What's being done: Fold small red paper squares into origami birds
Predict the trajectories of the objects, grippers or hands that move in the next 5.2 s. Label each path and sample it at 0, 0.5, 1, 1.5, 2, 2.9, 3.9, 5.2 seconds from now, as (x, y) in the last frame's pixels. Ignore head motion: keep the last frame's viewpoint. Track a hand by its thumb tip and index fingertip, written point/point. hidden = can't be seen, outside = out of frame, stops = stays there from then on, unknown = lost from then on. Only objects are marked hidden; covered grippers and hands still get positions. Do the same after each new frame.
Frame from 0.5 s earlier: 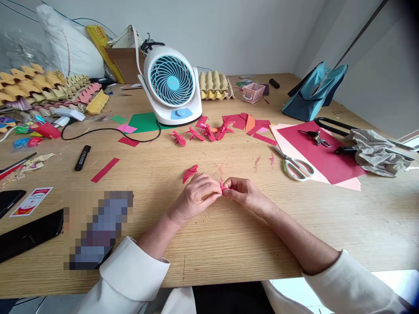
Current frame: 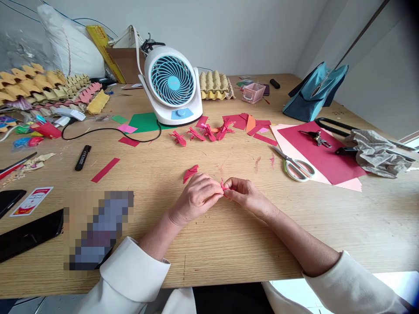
left hand: (220, 193)/(223, 195) (219, 190)/(221, 192) (219, 187)/(217, 192) (216, 185)/(215, 188) (217, 186)/(218, 189) (217, 187)/(219, 190) (219, 187)/(215, 190) (215, 187)/(219, 182)
right hand: (222, 190)/(225, 194) (223, 187)/(227, 192) (221, 193)/(225, 192) (225, 190)/(225, 185) (225, 190)/(222, 189) (225, 189)/(225, 186) (225, 188)/(227, 188) (226, 188)/(224, 180)

